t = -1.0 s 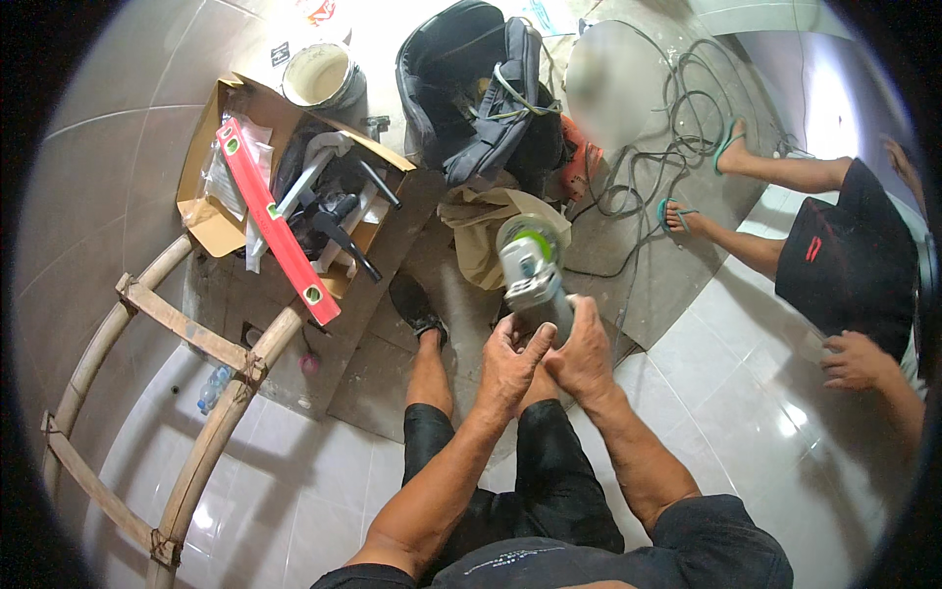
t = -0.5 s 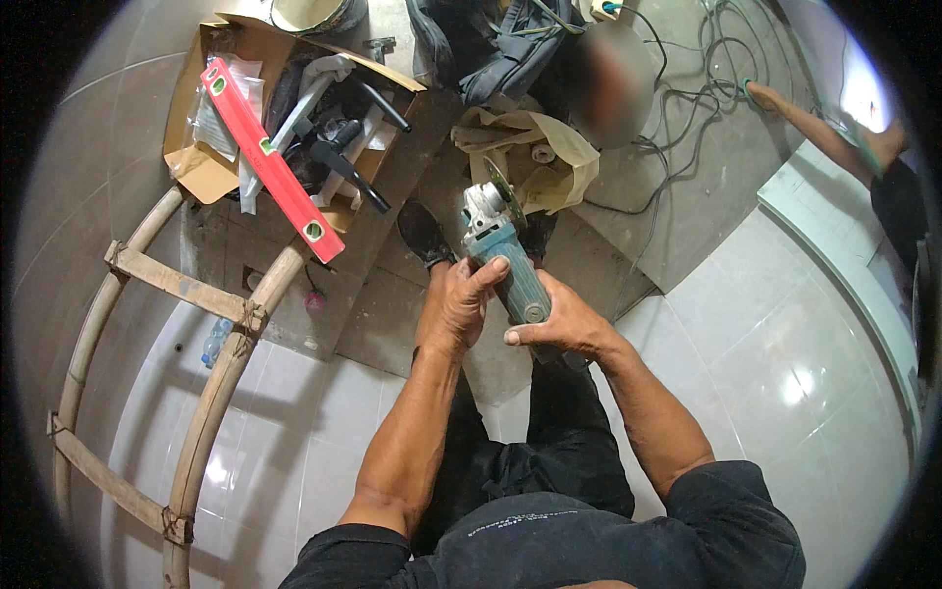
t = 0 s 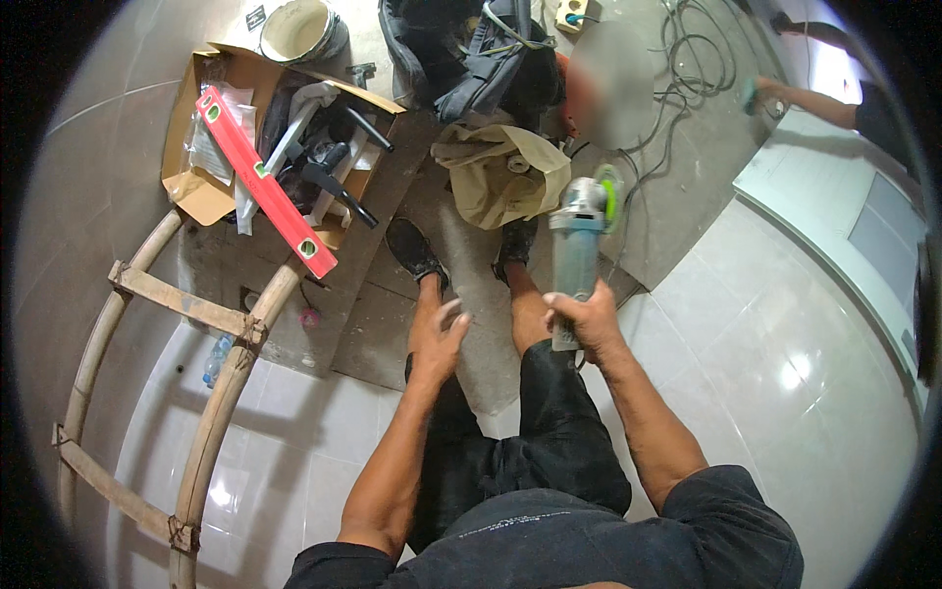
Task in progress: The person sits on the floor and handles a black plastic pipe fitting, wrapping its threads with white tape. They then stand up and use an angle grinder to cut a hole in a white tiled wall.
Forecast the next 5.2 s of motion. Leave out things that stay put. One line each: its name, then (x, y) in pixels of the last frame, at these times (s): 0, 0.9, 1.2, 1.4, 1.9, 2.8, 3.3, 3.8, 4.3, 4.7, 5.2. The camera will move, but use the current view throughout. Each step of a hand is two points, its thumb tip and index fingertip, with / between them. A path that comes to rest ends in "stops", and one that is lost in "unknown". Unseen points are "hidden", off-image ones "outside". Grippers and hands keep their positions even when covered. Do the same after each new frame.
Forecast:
teal angle grinder with green disc: (577, 253) (749, 325) (752, 301) (754, 303) (738, 309) (763, 291) (752, 279) (744, 306) (742, 299) (747, 292) (749, 287)
left hand: (468, 318)/(457, 303) (339, 421)/(355, 417) (312, 396)/(321, 390) (319, 390)/(326, 381) (326, 398)/(337, 395) (363, 406)/(376, 406) (350, 415)/(355, 403) (325, 400)/(335, 391) (330, 399)/(336, 393) (334, 393)/(340, 390) (333, 389)/(340, 385)
right hand: (552, 294)/(563, 290) (722, 333)/(716, 334) (726, 311)/(720, 311) (726, 311)/(719, 310) (712, 316)/(706, 314) (732, 303)/(729, 297) (728, 312)/(729, 307) (715, 338)/(721, 333) (716, 334)/(720, 329) (715, 327)/(721, 320) (720, 327)/(725, 322)

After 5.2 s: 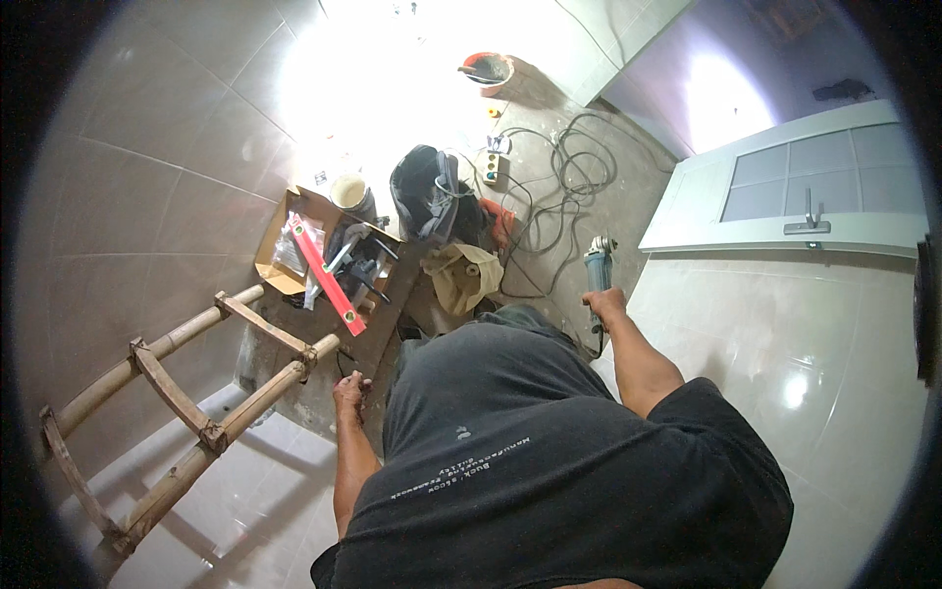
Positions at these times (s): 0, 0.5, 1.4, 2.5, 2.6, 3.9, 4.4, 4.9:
teal angle grinder with green disc: (598, 271) (601, 273) (600, 275) (559, 215) (554, 217) (434, 518) (451, 528) (443, 533)
left hand: (357, 370)/(362, 375) (358, 368)/(365, 375) (360, 370)/(367, 376) (438, 312)/(436, 306) (451, 312)/(449, 306) (490, 511)/(466, 517) (502, 521)/(478, 534) (491, 529)/(476, 536)
right hand: (587, 300)/(600, 303) (586, 302)/(599, 305) (588, 304)/(599, 309) (552, 213)/(541, 219) (547, 213)/(534, 219) (430, 527)/(445, 528) (455, 533)/(466, 529) (450, 533)/(457, 528)

